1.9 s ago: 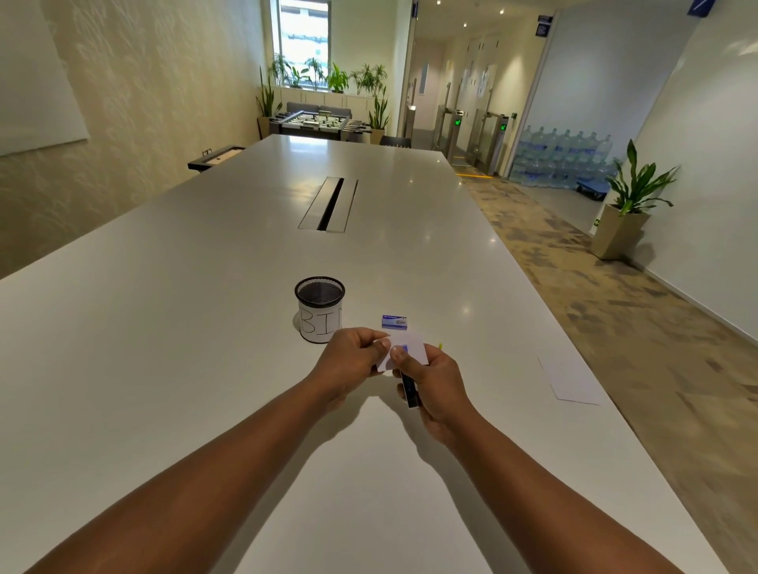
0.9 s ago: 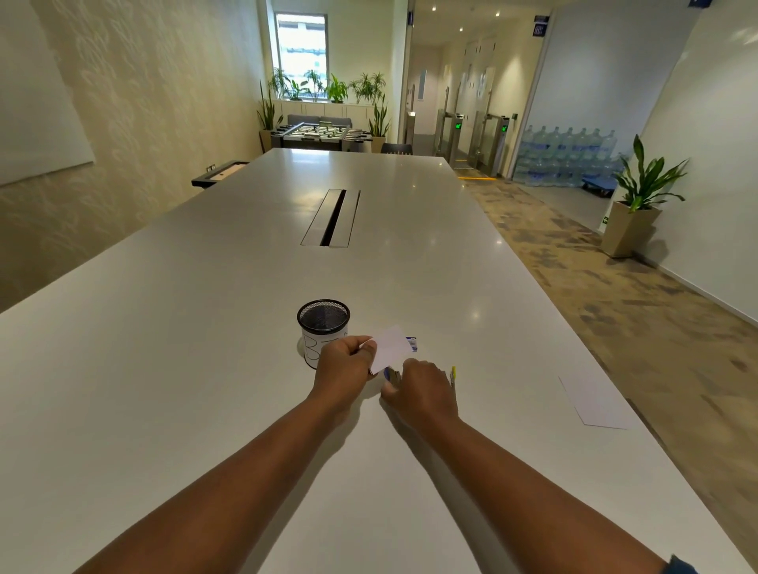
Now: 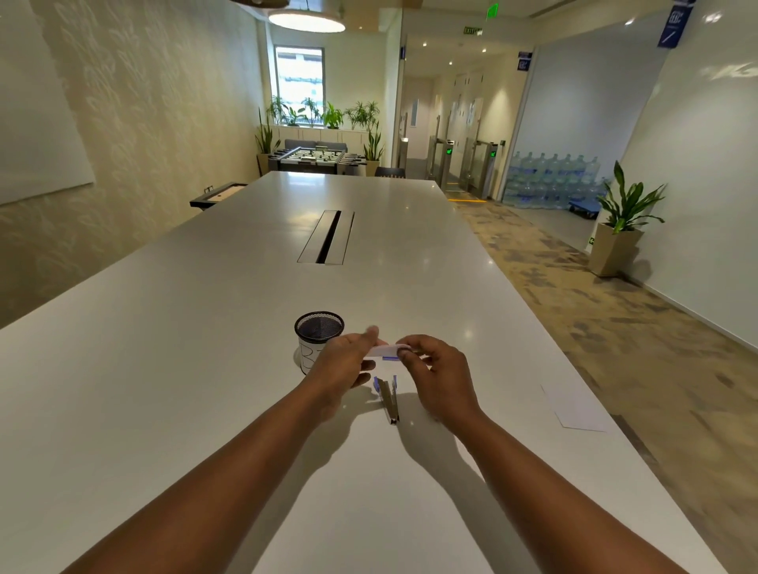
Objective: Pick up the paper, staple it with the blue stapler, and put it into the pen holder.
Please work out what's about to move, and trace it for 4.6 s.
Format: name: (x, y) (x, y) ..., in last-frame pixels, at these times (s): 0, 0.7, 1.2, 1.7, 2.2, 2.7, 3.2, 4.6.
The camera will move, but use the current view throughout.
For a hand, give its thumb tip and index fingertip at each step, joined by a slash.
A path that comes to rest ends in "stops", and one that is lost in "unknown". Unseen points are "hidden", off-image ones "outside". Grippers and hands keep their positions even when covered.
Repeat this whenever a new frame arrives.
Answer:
small white paper: (386, 350) (400, 354) (400, 352) (400, 353) (398, 356) stops
left hand: (373, 328)/(384, 345) (387, 356)/(392, 343) (386, 355)/(394, 346) (395, 356)/(392, 347) (398, 350)/(391, 347) (394, 351)/(390, 352) (400, 357)/(393, 352) (386, 377)/(388, 352)
right hand: (405, 352)/(397, 346) (418, 351)/(409, 343) (416, 354)/(408, 342) (412, 354)/(406, 340) (412, 358)/(406, 343) (412, 360)/(405, 345) stops

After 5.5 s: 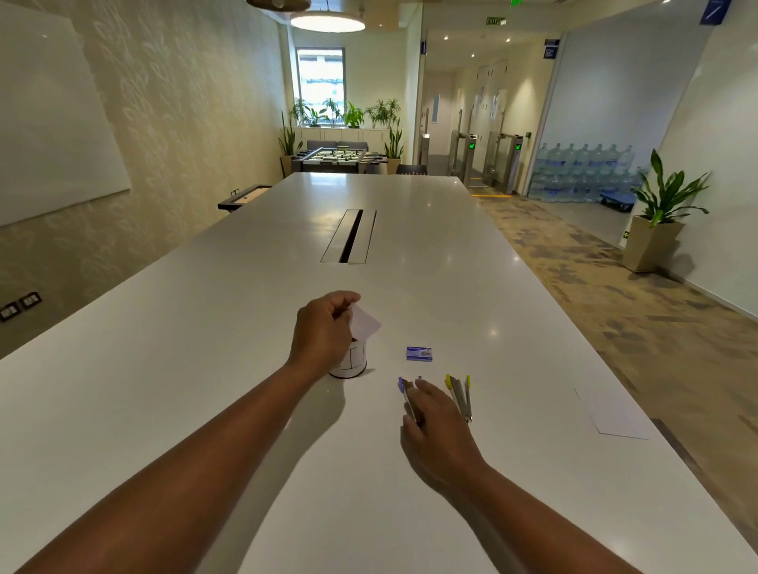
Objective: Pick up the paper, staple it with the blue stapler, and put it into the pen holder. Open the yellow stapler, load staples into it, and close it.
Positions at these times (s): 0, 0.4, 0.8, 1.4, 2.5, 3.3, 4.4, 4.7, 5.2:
small white paper: (362, 323) (347, 322) hidden hidden hidden hidden hidden hidden hidden
yellow stapler: (461, 398) (461, 398) (461, 398) (461, 398) (482, 398) (489, 401) (483, 421) (483, 440) (459, 441)
left hand: (343, 309)/(355, 296) (337, 312)/(351, 312) (336, 326)/(354, 324) (406, 398)/(421, 401) (477, 382)/(487, 377) (472, 388)/(485, 388) (464, 399)/(464, 377) (465, 402)/(462, 384) (445, 389)/(453, 373)
right hand: (411, 418)/(407, 410) (407, 420)/(403, 411) (406, 421)/(405, 397) (433, 416)/(433, 393) (485, 402)/(475, 419) (487, 393)/(489, 415) (497, 442)/(498, 435) (479, 440)/(480, 425) (454, 411)/(459, 386)

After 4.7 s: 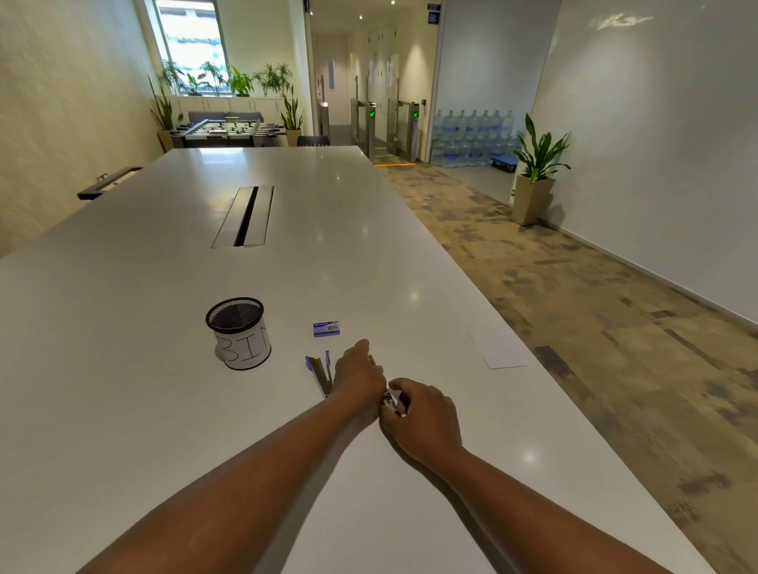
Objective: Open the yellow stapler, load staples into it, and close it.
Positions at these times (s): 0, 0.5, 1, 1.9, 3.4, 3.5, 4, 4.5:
yellow stapler: (392, 399) (371, 403) (370, 396) stops
left hand: (372, 367)/(369, 350) (353, 358)/(360, 341) (339, 351)/(351, 354) (357, 351)/(351, 357) (328, 335)/(323, 319) stops
right hand: (386, 400)/(387, 386) (361, 378)/(366, 353) (359, 372)/(359, 350) (361, 377)/(363, 363) (375, 327)/(366, 321) (366, 328)/(360, 319) (344, 326)/(344, 324) (359, 323)/(354, 325)

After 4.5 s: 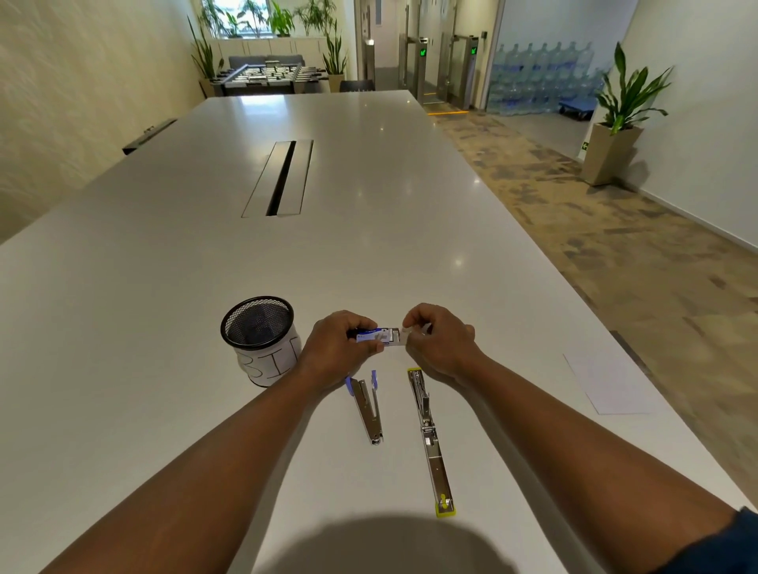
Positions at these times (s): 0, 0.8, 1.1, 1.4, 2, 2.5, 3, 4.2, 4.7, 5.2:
right hand: (414, 330)/(407, 333) (397, 324)/(410, 343) (399, 323)/(408, 339) (391, 327)/(410, 341) (398, 331)/(408, 343) (401, 352)/(400, 350) (405, 335)/(398, 328) (391, 330)/(391, 336) (396, 335)/(394, 337) (404, 359)/(408, 361)

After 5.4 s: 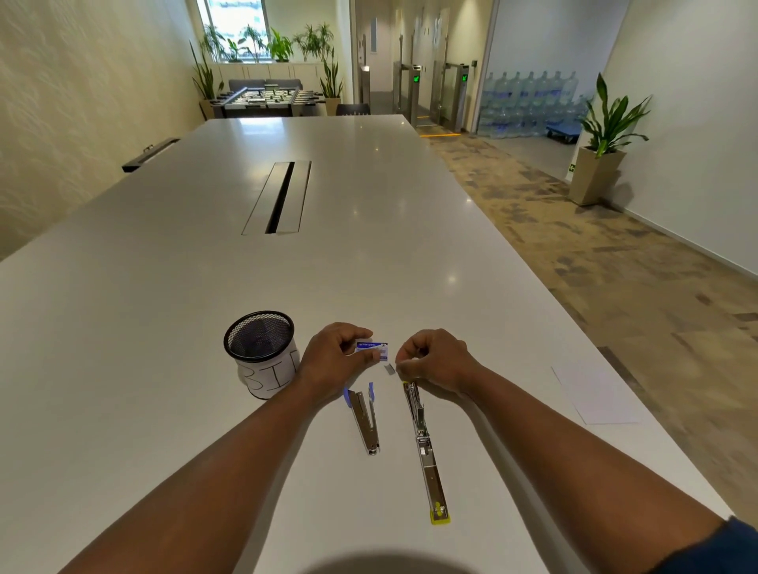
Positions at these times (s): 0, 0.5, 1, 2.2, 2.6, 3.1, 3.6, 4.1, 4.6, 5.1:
strip of staples: (390, 369) (392, 361) (417, 372) (416, 403) (416, 407) (414, 387) (416, 389) (412, 393) hidden hidden
left hand: (379, 353)/(371, 335) (367, 348)/(366, 334) (414, 374)/(421, 368) (416, 401)/(422, 404) (417, 406)/(423, 407) (405, 407)/(413, 388) (408, 393)/(412, 382) (409, 383)/(405, 383) (403, 374)/(405, 375) (392, 381)/(392, 387)
right hand: (393, 369)/(399, 368) (393, 362)/(399, 366) (421, 376)/(419, 388) (415, 445)/(431, 436) (416, 445)/(431, 435) (414, 444)/(430, 435) (415, 444)/(428, 437) (415, 443)/(426, 420) (420, 435)/(412, 411) (413, 455)/(444, 459)

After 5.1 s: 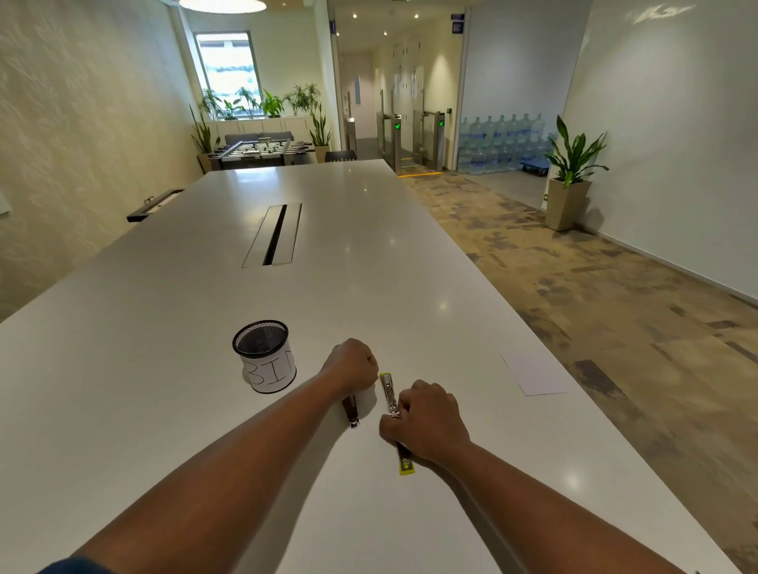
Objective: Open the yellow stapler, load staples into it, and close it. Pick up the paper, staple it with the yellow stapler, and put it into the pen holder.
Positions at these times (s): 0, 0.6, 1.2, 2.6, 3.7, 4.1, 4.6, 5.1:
yellow stapler: (396, 421) (398, 401) (398, 392) (406, 415) (570, 389) (554, 391) (516, 376) (454, 379)
small white paper: (534, 373) (534, 373) (534, 373) (534, 373) (535, 374) (533, 372) (474, 382) (402, 376)
left hand: (368, 370)/(370, 375) (400, 379)/(393, 368) (400, 387)/(396, 361) (396, 372)/(386, 394) (536, 382)/(506, 349) (534, 385)/(516, 358) (467, 368)/(471, 375) (385, 383)/(391, 371)
right hand: (386, 424)/(411, 427) (395, 418)/(408, 415) (402, 410)/(400, 404) (398, 419)/(405, 424) (578, 406)/(571, 401) (566, 406)/(557, 402) (491, 381)/(483, 376) (427, 381)/(426, 366)

